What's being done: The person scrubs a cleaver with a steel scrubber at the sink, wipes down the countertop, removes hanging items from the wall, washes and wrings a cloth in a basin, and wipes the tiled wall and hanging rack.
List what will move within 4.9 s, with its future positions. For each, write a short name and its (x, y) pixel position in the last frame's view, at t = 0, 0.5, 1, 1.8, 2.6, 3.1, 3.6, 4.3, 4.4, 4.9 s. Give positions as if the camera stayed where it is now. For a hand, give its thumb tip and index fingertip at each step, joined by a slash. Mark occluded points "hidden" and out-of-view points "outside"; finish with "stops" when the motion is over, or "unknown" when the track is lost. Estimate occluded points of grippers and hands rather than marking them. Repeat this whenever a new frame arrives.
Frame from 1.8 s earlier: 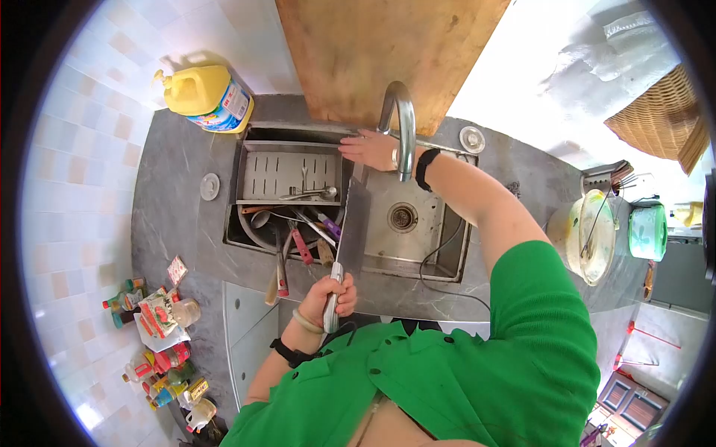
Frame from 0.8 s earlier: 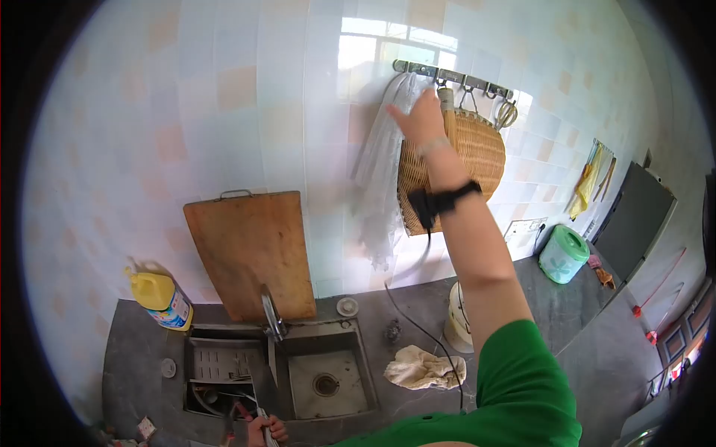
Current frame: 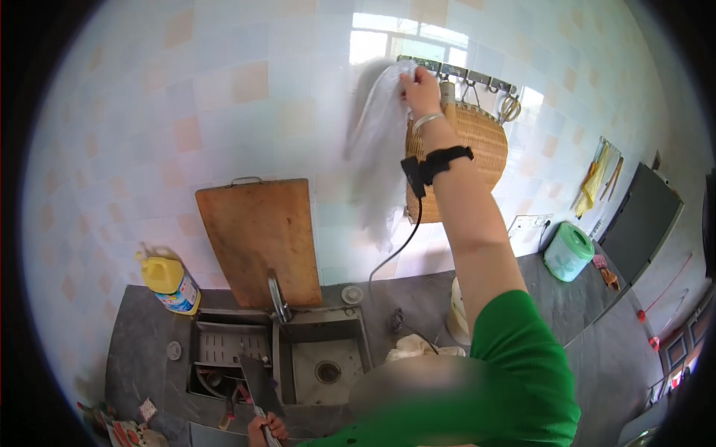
steel cleaver: (261, 387) (271, 384) (272, 383) (314, 386) (333, 379) (344, 365) (344, 369) (327, 376) (327, 374) (332, 358)
white plastic bag: (378, 151) (360, 189) (372, 290) (552, 338) (536, 334) stops
cream plastic bucket: (458, 313) (458, 313) (458, 313) (458, 313) (487, 303) (522, 296) (529, 293) stops
off-white rag: (423, 349) (423, 349) (423, 349) (423, 349) (423, 349) (423, 349) (423, 349) (401, 294) (378, 276) (462, 261)
left hand: (267, 418)/(265, 424) (271, 416)/(272, 421) (271, 416)/(273, 420) (306, 412)/(305, 414) (331, 407)/(330, 412) (343, 395)/(343, 400) (345, 398)/(345, 401) (331, 404)/(332, 408) (329, 402)/(331, 404) (334, 384)/(334, 388)
right hand: (400, 75)/(406, 77) (357, 176)/(365, 173) (407, 247)/(409, 247) (604, 282)/(603, 285) (512, 309)/(518, 310) (546, 310)/(544, 312) (505, 329)/(506, 327) (411, 286)/(407, 287) (390, 273)/(389, 274) (456, 262)/(460, 261)

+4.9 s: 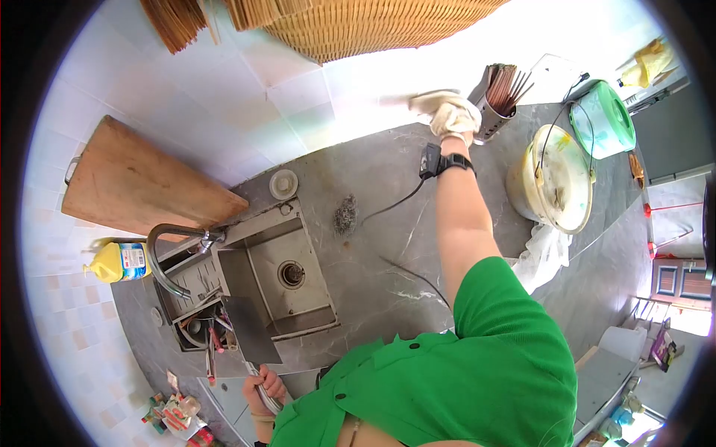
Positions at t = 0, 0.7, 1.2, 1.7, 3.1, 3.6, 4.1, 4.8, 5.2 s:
steel cleaver: (251, 333) (252, 338) (245, 348) (249, 349) (244, 364) (246, 357) (265, 365) (260, 356) (259, 361)
off-white rag: (450, 113) (311, 121) (386, 144) (350, 150) (383, 182) stops
light bamboo brush: (263, 11) (263, 11) (263, 11) (263, 11) hidden outside (493, 273) hidden hidden
reddish-brown bamboo brush: (176, 22) (176, 22) (176, 22) (176, 22) hidden hidden (477, 255) hidden hidden
woven bamboo basket: (375, 25) (375, 25) (375, 25) (375, 25) (375, 25) (375, 25) (375, 25) outside outside
left hand: (258, 376)/(260, 378) (262, 377)/(265, 380) (259, 386)/(262, 388) (262, 383)/(264, 386) (262, 388)/(263, 395) (263, 384)/(267, 386) (273, 395)/(276, 396) (273, 384)/(274, 392) (273, 384)/(273, 394)
right hand: (440, 115)/(447, 110) (282, 149)/(290, 117) (360, 154)/(357, 128) (348, 171)/(339, 141) unknown

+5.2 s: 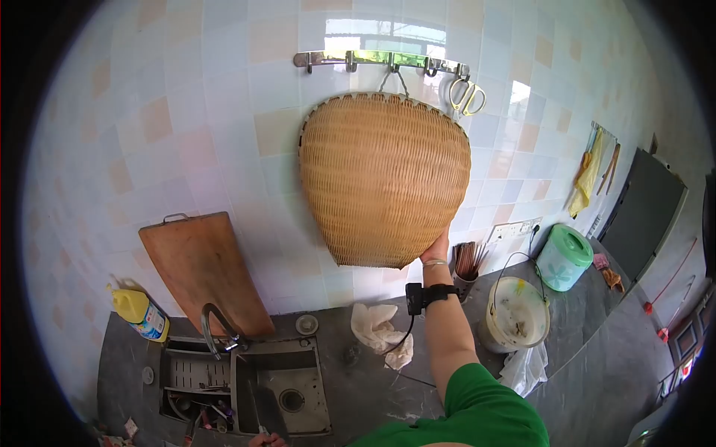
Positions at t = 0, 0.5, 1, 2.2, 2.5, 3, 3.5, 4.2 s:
steel cleaver: (267, 411) (271, 411) (264, 422) (270, 417) (267, 412) (283, 406) (314, 412) (393, 403)
woven bamboo basket: (384, 179) (389, 154) (421, 341) (407, 386) stops
left hand: (272, 433)/(267, 442) (269, 438)/(272, 442) outside (274, 437)/(275, 439) (274, 432)/(275, 433) (294, 424)/(294, 426) outside (392, 436)/(382, 431)
right hand: (450, 217)/(429, 207) (471, 192)/(454, 183) (495, 326)/(493, 326) (393, 342)/(403, 337) (446, 313)/(447, 315) (508, 329)/(516, 310) (508, 328)/(512, 324) (516, 331)/(513, 319)

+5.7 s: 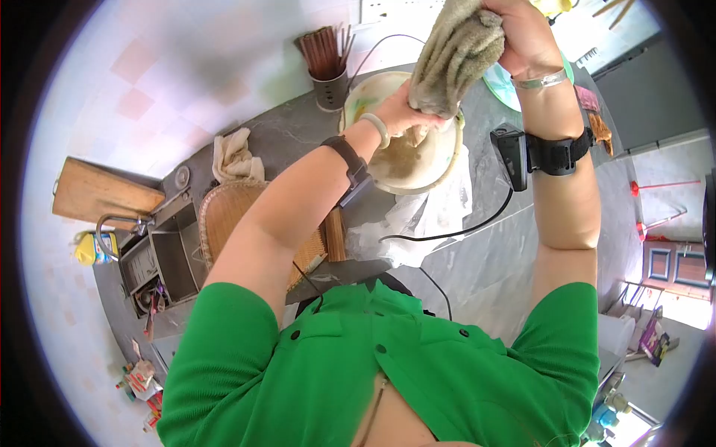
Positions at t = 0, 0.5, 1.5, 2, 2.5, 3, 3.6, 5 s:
grey-beige towel: (453, 58) (415, 108) (392, 110) (398, 122) (406, 102) (411, 109) (420, 109) hidden
left hand: (438, 117)/(430, 89) (406, 86)/(406, 53) (398, 79)/(405, 89) (414, 103)/(409, 109) (386, 76)/(392, 96) (394, 76)/(409, 78) (419, 93)/(409, 84) (397, 140)/(395, 141)
right hand: outside (448, 117)/(428, 120) (406, 115)/(408, 97) (406, 134)/(403, 123) (431, 95)/(421, 90) (430, 101)/(411, 91) (432, 103)/(420, 97) (398, 153)/(396, 143)

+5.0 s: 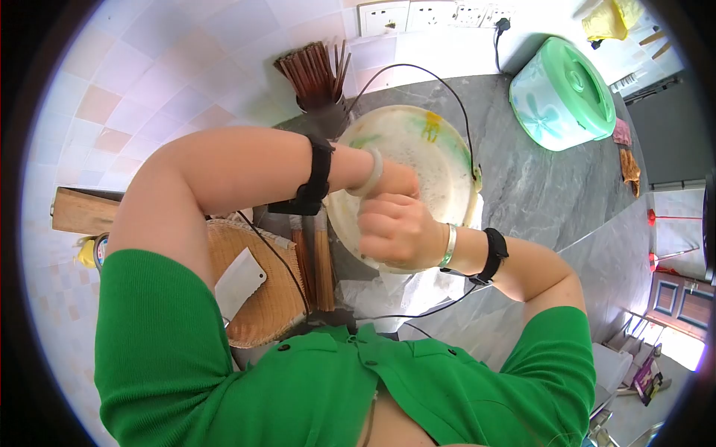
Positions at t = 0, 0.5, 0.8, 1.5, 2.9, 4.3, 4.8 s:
grey-beige towel: hidden (449, 188) (330, 335) (77, 354) (73, 348) hidden hidden
left hand: (393, 206)/(391, 206) (397, 172)/(426, 162) (242, 398)/(244, 324) unknown
right hand: (383, 251)/(380, 241) (521, 141)/(523, 144) (561, 171)/(484, 167) (65, 323)/(70, 298) (63, 350)/(65, 309) unknown

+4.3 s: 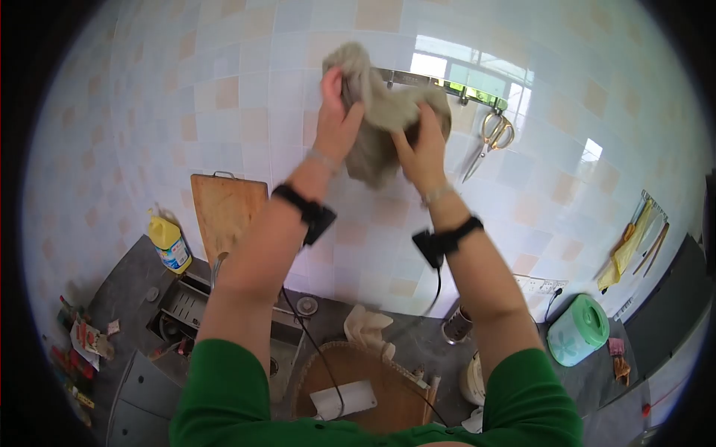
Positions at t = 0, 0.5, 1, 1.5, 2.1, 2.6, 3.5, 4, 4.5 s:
grey-beige towel: (380, 112) (371, 95) (368, 89) (356, 129) (365, 239) (397, 129) (435, 92) (437, 103) (425, 123)
left hand: (357, 97)/(339, 68) (359, 83)/(366, 67) (345, 68)/(348, 50) (346, 123)/(344, 95) (366, 252)/(352, 225) (387, 131)/(385, 108) (438, 93)/(428, 74) (435, 100)/(434, 89) (420, 116)/(408, 99)
right hand: (396, 127)/(417, 101) (379, 90)/(375, 86) (369, 97)/(374, 83) (357, 134)/(359, 117) (373, 244)/(371, 233) (397, 129)/(401, 114) (429, 95)/(451, 82) (436, 104)/(447, 88) (431, 114)/(444, 100)

